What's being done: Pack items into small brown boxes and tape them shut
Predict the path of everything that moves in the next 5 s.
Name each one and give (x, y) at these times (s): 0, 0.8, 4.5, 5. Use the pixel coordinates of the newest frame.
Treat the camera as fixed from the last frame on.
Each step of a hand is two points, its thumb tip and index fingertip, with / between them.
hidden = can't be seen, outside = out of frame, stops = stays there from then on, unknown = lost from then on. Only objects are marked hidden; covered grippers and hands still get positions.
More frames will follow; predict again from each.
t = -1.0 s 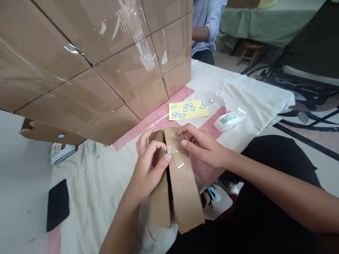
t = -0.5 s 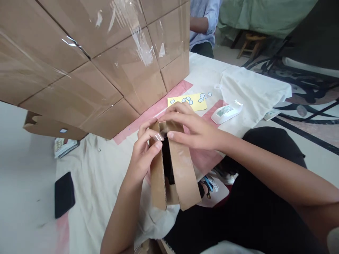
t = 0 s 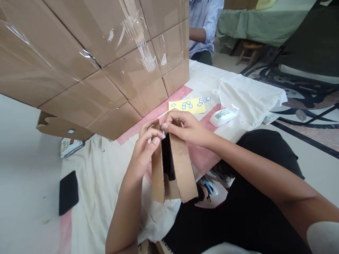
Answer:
small brown cardboard box: (171, 162) (172, 156) (208, 51) (193, 54)
left hand: (160, 137)/(165, 138) (176, 146)/(166, 122) unknown
right hand: (162, 125)/(170, 132) (180, 128)/(190, 132) (201, 65)/(219, 55) (203, 73)/(200, 73)

